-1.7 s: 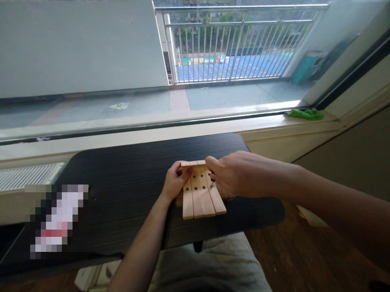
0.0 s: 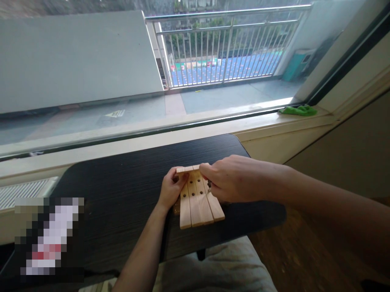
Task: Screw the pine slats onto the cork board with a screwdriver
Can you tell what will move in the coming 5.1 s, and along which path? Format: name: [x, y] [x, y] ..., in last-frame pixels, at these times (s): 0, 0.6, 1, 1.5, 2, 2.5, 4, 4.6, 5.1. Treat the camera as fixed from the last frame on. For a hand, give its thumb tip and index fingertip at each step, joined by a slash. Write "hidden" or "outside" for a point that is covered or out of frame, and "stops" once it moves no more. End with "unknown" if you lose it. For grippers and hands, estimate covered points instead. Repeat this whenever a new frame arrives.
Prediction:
right hand: [211, 182]/[208, 179] [212, 182]/[210, 178] [209, 180]/[211, 176] [206, 179]/[213, 178] [205, 178]/[211, 177] [209, 183]/[203, 181] [209, 180]/[216, 184] [213, 183]/[209, 180] [216, 185]/[206, 185]

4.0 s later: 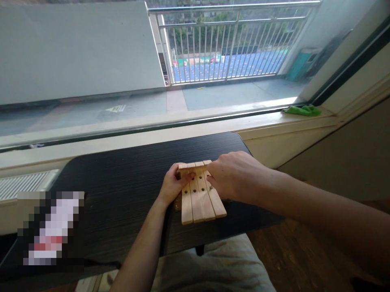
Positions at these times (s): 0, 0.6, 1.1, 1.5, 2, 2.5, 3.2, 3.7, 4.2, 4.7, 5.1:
right hand: [211, 177]/[218, 182] [215, 180]/[211, 177] [218, 182]/[208, 182] [213, 181]/[209, 178] [212, 178]/[220, 178] [213, 176]/[217, 185] [215, 182]/[209, 183] [213, 181]/[210, 184] [215, 182]/[219, 187] [212, 179]/[221, 184] [219, 180]/[217, 178]

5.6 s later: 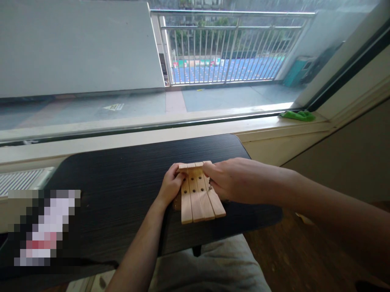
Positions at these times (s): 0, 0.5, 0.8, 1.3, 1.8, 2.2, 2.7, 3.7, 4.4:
left hand: [185, 173]/[187, 170] [183, 176]/[187, 171] [187, 171]/[187, 170] [187, 167]/[186, 167] [181, 167]/[183, 162] [180, 165]/[180, 168] [178, 165]/[180, 169] [181, 171]/[183, 167] [179, 174]/[181, 166]
right hand: [215, 181]/[210, 180] [217, 181]/[212, 179] [217, 180]/[212, 178] [217, 180]/[211, 178] [217, 177]/[213, 176] [220, 179]/[214, 175] [212, 178]/[219, 176] [214, 179]/[208, 171] [213, 180]/[211, 176]

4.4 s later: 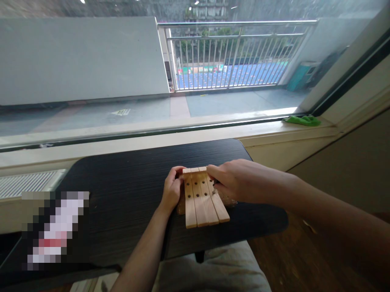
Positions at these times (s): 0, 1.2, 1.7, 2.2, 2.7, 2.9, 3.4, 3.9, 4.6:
left hand: [183, 178]/[185, 170] [184, 173]/[186, 171] [184, 173]/[186, 172] [184, 173]/[186, 172] [184, 173]/[187, 172] [184, 173]/[187, 172] [183, 175]/[187, 173] [189, 173]/[189, 174] [190, 172]/[190, 175]
right hand: [216, 184]/[215, 180] [223, 185]/[219, 182] [220, 185]/[221, 180] [219, 185]/[221, 179] [217, 186]/[222, 183] [216, 185]/[224, 184] [210, 180]/[223, 184] [226, 183]/[219, 185] [224, 187]/[222, 184]

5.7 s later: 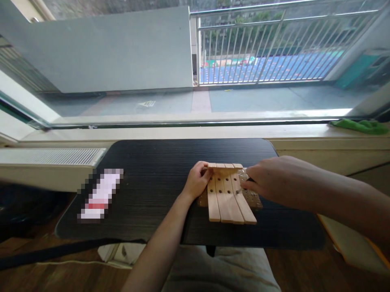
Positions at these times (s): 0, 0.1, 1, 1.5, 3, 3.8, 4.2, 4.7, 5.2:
right hand: [244, 182]/[258, 191] [243, 181]/[258, 190] [255, 187]/[249, 182] [245, 185]/[251, 186] [245, 182]/[241, 180] [245, 185]/[239, 182] [246, 185]/[241, 180] [243, 183]/[248, 179] [260, 185]/[256, 186]

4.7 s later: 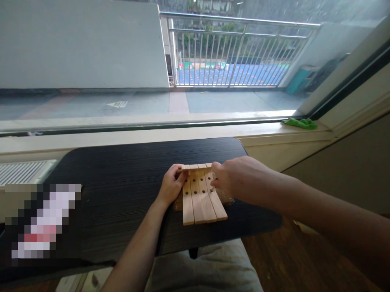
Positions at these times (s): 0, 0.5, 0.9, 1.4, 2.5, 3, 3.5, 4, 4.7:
right hand: [215, 181]/[219, 177] [229, 181]/[226, 183] [222, 182]/[220, 187] [225, 183]/[221, 181] [213, 183]/[224, 185] [223, 184]/[211, 174] [222, 187]/[216, 178] [214, 186]/[221, 185] [226, 181]/[224, 186]

